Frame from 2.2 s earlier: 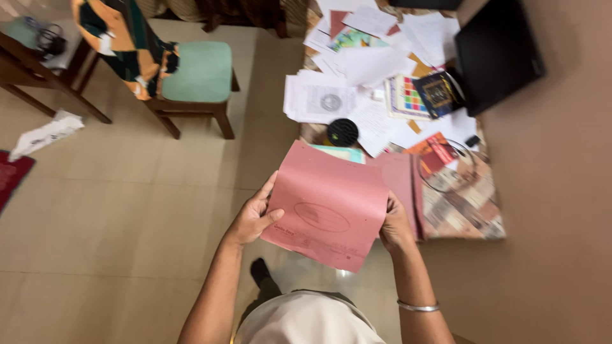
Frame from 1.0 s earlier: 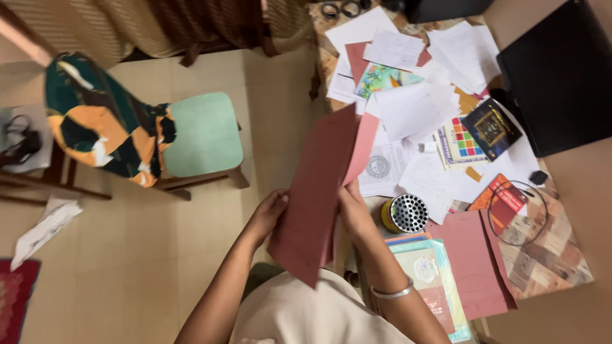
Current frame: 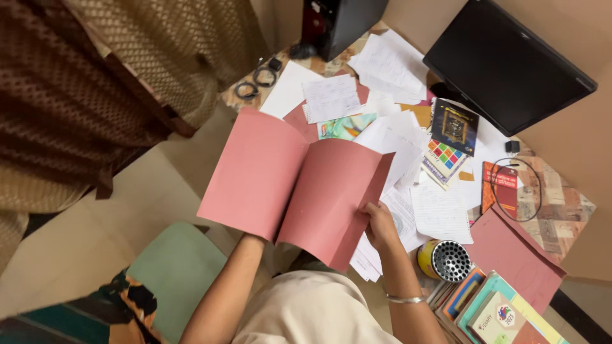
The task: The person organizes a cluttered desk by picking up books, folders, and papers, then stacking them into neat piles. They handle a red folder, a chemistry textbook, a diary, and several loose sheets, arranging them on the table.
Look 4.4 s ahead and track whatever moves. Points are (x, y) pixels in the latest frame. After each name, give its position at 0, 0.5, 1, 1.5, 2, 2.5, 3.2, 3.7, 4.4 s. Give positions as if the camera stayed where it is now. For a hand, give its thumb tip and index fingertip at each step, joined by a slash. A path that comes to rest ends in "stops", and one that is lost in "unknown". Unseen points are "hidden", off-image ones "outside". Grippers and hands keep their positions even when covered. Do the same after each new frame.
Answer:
pink paper folder: (296, 189) (321, 119) (329, 91) (330, 85) (333, 91) (331, 95) (338, 96) (350, 97) (351, 87)
left hand: (260, 180)/(281, 172) (254, 103)/(275, 105) (262, 60)/(286, 71) (275, 60)/(290, 69) (281, 75)/(287, 76) (278, 75)/(284, 75) (282, 76)/(287, 77) (290, 76)/(293, 74) (291, 69)/(293, 58)
right hand: (362, 207)/(357, 198) (381, 145)/(377, 136) (377, 142)/(377, 136) (376, 138)/(377, 134) (376, 141)/(377, 139) (372, 151)/(372, 149) (381, 148)/(382, 147) (394, 147)/(395, 143) (388, 143)/(391, 136)

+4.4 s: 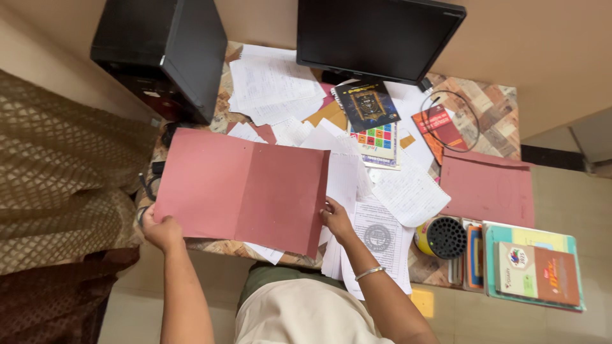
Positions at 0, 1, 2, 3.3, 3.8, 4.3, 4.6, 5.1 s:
pink paper folder: (245, 191) (237, 200) (244, 217) (242, 246) (240, 256) stops
bunch of small lined notebook sheets: (342, 182) (342, 182) (342, 182) (334, 197) (333, 229) (281, 255) (286, 255) (263, 239)
left hand: (168, 218)/(160, 206) (269, 212)/(270, 198) (274, 224)/(273, 210) (272, 236)/(269, 223) (287, 248)/(291, 242) (256, 244)/(280, 237) (268, 253)/(272, 242) (243, 249)/(232, 231)
right hand: (321, 210)/(318, 196) (313, 210)/(309, 208) (314, 226)/(309, 223) (345, 220)/(350, 219) (350, 251)/(350, 250) (303, 290)/(304, 292) (311, 272)/(318, 257) (292, 270)/(300, 251)

